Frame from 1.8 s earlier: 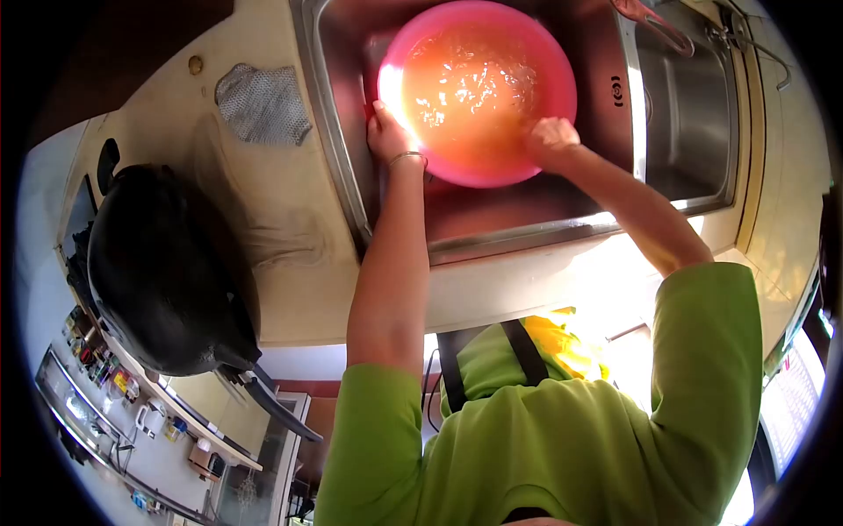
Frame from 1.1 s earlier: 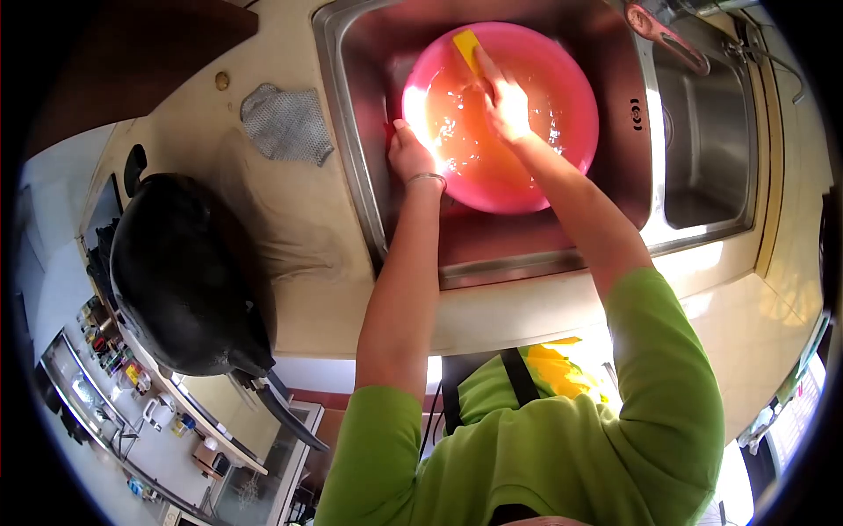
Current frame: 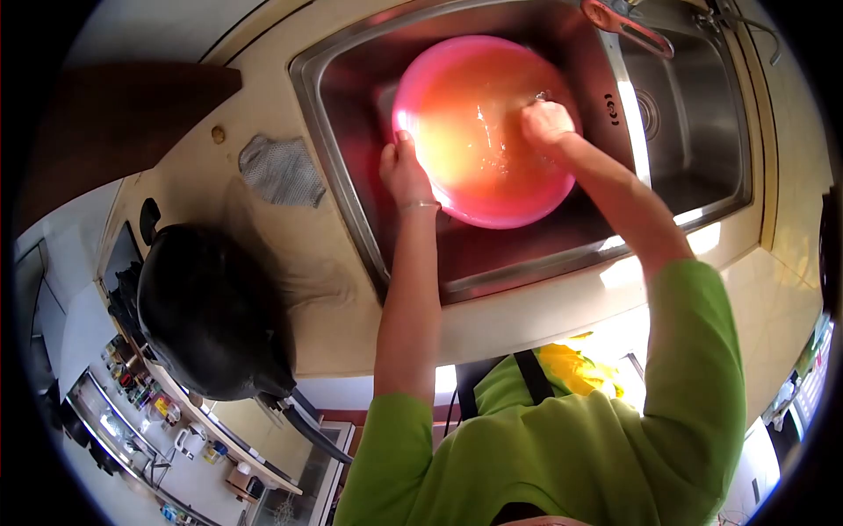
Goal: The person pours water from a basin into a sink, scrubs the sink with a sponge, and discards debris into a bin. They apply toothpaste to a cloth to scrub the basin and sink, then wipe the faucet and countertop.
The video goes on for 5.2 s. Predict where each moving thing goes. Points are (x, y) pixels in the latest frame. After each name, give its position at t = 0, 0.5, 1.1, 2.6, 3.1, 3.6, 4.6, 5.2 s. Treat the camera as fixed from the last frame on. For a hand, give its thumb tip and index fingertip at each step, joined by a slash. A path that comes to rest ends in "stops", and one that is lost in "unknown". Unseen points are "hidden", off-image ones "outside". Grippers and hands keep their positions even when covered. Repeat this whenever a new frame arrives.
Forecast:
pink plastic basin: (487, 131) (489, 140) (492, 155) (731, 233) (736, 229) (769, 170) (652, 229) (478, 155)
yellow scrub brush: (463, 169) (476, 148) (672, 111) hidden hidden hidden (691, 94) (637, 100)
left hand: (401, 130)/(411, 151) (428, 168)/(426, 161) (424, 203)/(423, 208) (695, 220)/(699, 213) (714, 199)/(712, 192) (785, 128)/(766, 109) (565, 350)/(651, 291) (438, 240)/(373, 201)
right hand: (531, 127)/(533, 127) (500, 171)/(488, 154) (684, 134)/(674, 105) (680, 138)/(672, 122) (688, 148)/(685, 138) (676, 137)/(671, 117) (693, 108)/(689, 94) (647, 116)/(634, 96)

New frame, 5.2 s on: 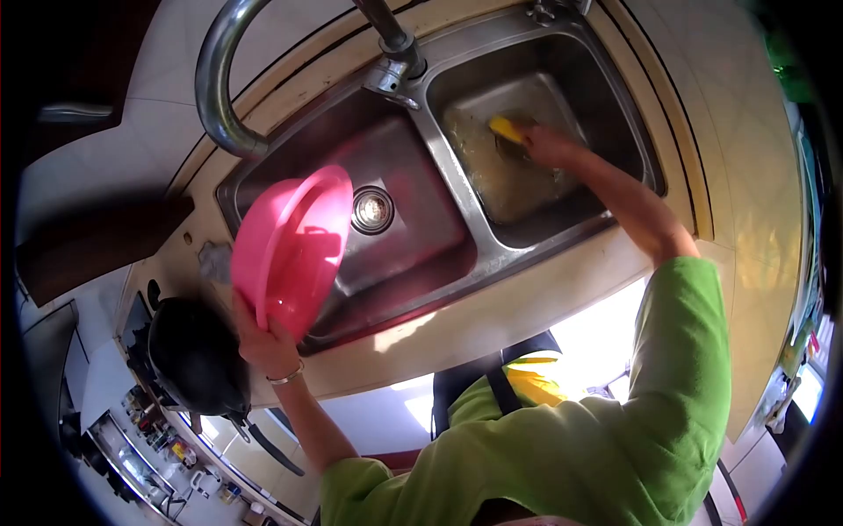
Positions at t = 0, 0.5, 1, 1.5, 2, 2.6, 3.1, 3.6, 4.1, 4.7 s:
pink plastic basin: (292, 250) (297, 237) (309, 239) (309, 240) (306, 242) (305, 234) (304, 236) (298, 237) (284, 244) (229, 249)
yellow scrub brush: (508, 130) (470, 120) (524, 201) (522, 145) (552, 193) (532, 142) (495, 102) (524, 144) (484, 122) (381, 180)
left hand: (267, 306)/(234, 289) (272, 291)/(239, 279) (278, 292)/(247, 278) (280, 292)/(250, 280) (282, 291)/(251, 279) (280, 280)/(246, 272) (283, 290)/(248, 277) (284, 298)/(246, 281) (278, 293)/(245, 281) (234, 295)/(209, 280)
right hand: (522, 143)/(507, 127) (486, 131)/(470, 123) (541, 193)/(528, 191) (534, 146)/(524, 138) (560, 177)/(547, 172) (547, 153)/(537, 134) (508, 144)/(494, 128) (536, 147)/(520, 140) (505, 129)/(487, 119) (380, 210)/(386, 182)

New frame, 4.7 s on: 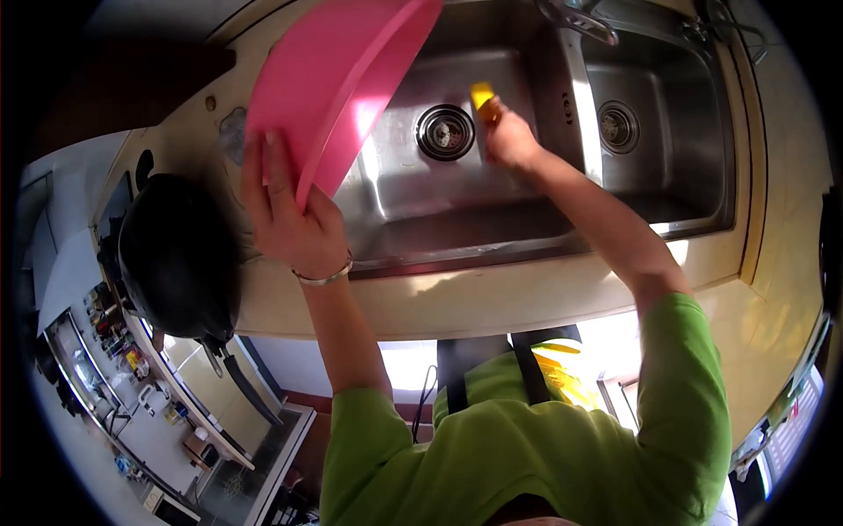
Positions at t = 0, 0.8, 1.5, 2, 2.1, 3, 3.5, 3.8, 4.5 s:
pink plastic basin: (329, 89) (267, 107) (285, 121) (292, 117) (293, 109) (398, 74) (413, 84) (398, 85) (403, 82)
yellow scrub brush: (486, 103) (409, 121) (450, 130) (401, 200) stops
metal drain strainer cup: (445, 133) (445, 133) (445, 133) (440, 127) (444, 127) (635, 96) (613, 81) (600, 72) (640, 75)
left hand: (309, 164)/(270, 130) (253, 150)/(226, 128) (265, 163)/(243, 134) (268, 161)/(249, 131) (271, 160)/(252, 132) (358, 155)/(323, 121) (378, 163)/(339, 128) (363, 157)/(329, 131) (366, 156)/(340, 128)
right hand: (484, 131)/(495, 106) (432, 109)/(401, 110) (463, 147)/(450, 127) (419, 154)/(427, 136) (433, 154)/(449, 135) (650, 107)/(646, 107) (642, 71)/(631, 78) (614, 67)/(608, 71) (650, 78)/(648, 78)

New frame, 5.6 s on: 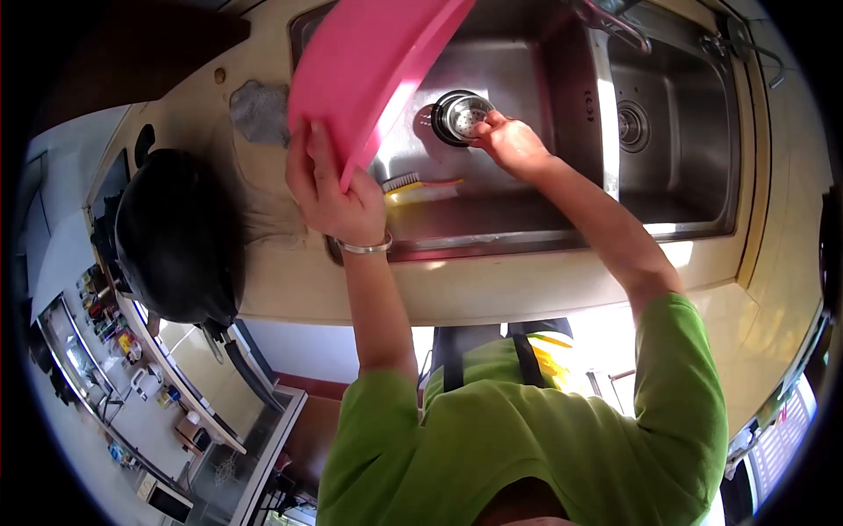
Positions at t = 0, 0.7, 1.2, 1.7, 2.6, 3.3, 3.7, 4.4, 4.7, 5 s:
pink plastic basin: (366, 68) (400, 63) (439, 64) (428, 78) (419, 81) (426, 83) (423, 84) (432, 79) (429, 82) (425, 82)
metal drain strainer cup: (630, 126) (631, 125) (633, 124) (643, 136) (614, 119) (642, 125) stops
left hand: (330, 157)/(317, 119) (346, 149)/(317, 118) (408, 149)/(355, 111) (404, 156)/(352, 132) (375, 160)/(347, 137) (382, 155)/(353, 131) (385, 155)/(346, 137) (387, 153)/(361, 124) (382, 153)/(358, 126) (377, 154)/(352, 126)
right hand: (480, 140)/(482, 135) (486, 190)/(476, 175) (646, 149)/(637, 142) (652, 130)/(651, 141) (619, 105)/(618, 111) (656, 126)/(650, 116) (618, 97)/(616, 81) (630, 117)/(623, 106) (594, 138)/(586, 128) (650, 88)/(654, 75)

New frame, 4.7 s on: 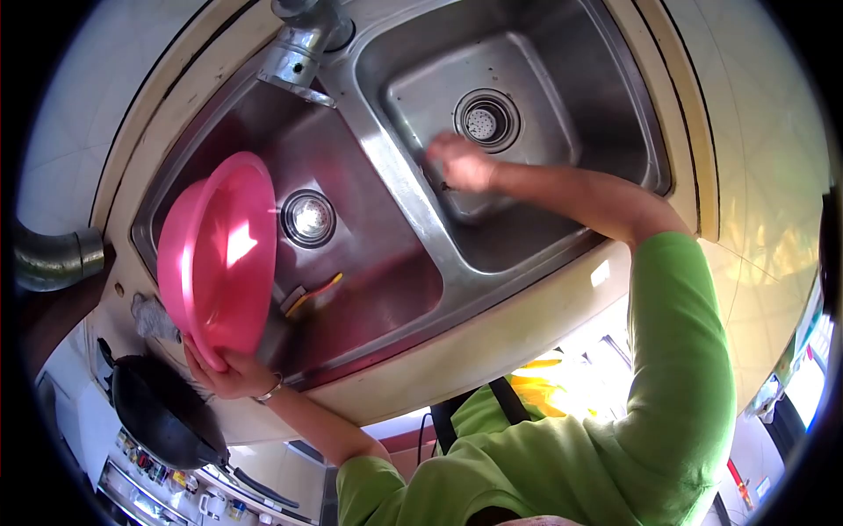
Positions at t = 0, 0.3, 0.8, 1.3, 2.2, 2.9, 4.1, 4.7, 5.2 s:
clump of food scraps: (450, 185) (450, 185) (450, 185) (450, 185) (450, 185) (450, 185) (450, 185) (450, 185) (465, 202)
right hand: (447, 164)/(435, 158) (494, 59)/(492, 39) (414, 116)/(397, 101) (488, 84)/(487, 76) (458, 121)/(441, 112) (449, 151)/(427, 147) (449, 193)/(433, 185) (487, 197)/(483, 192) (463, 210)/(454, 209)

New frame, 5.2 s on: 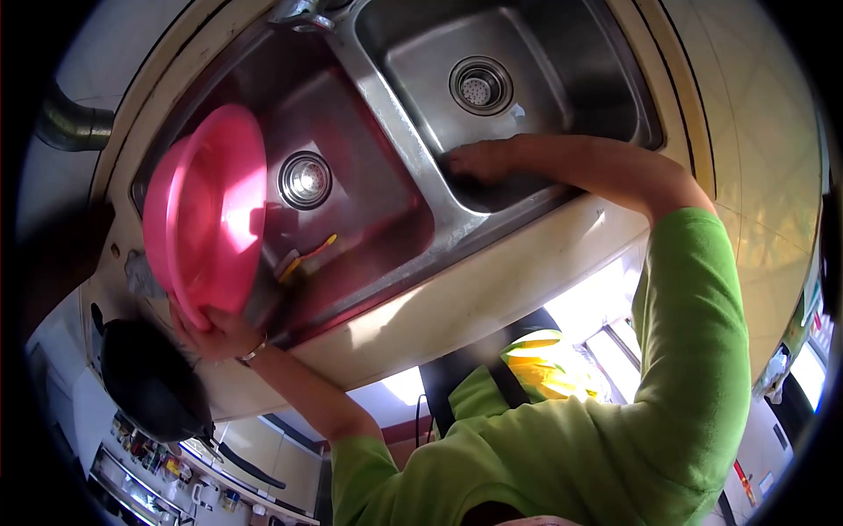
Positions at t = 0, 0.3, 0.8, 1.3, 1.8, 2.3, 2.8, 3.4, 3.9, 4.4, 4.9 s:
pink plastic basin: (207, 214) (208, 215) (212, 215) (214, 213) (222, 207) (232, 206) (242, 202) (214, 180) (211, 178) (256, 198) (247, 199)
clump of food scraps: (463, 158) (469, 169) (469, 168) (470, 168) (458, 182) (463, 188) (571, 218) (560, 222) hidden hidden hidden
left hand: (199, 303)/(172, 298) (198, 305)/(172, 299) (198, 303)/(175, 297) (197, 301)/(173, 294) (202, 295)/(178, 289) (208, 289)/(187, 276) (204, 288)/(182, 280) (180, 280)/(159, 283) (185, 275)/(171, 277) (218, 285)/(195, 279) (222, 283)/(195, 287)
right hand: (460, 169)/(450, 169) (469, 142)/(459, 142) (479, 163)/(468, 164) (477, 171)/(467, 166) (453, 182)/(447, 179) (467, 188)/(461, 182) (586, 218)/(577, 211) (566, 227)/(565, 221) (542, 210)/(544, 207) (612, 243)/(611, 236) (497, 107)/(488, 101)

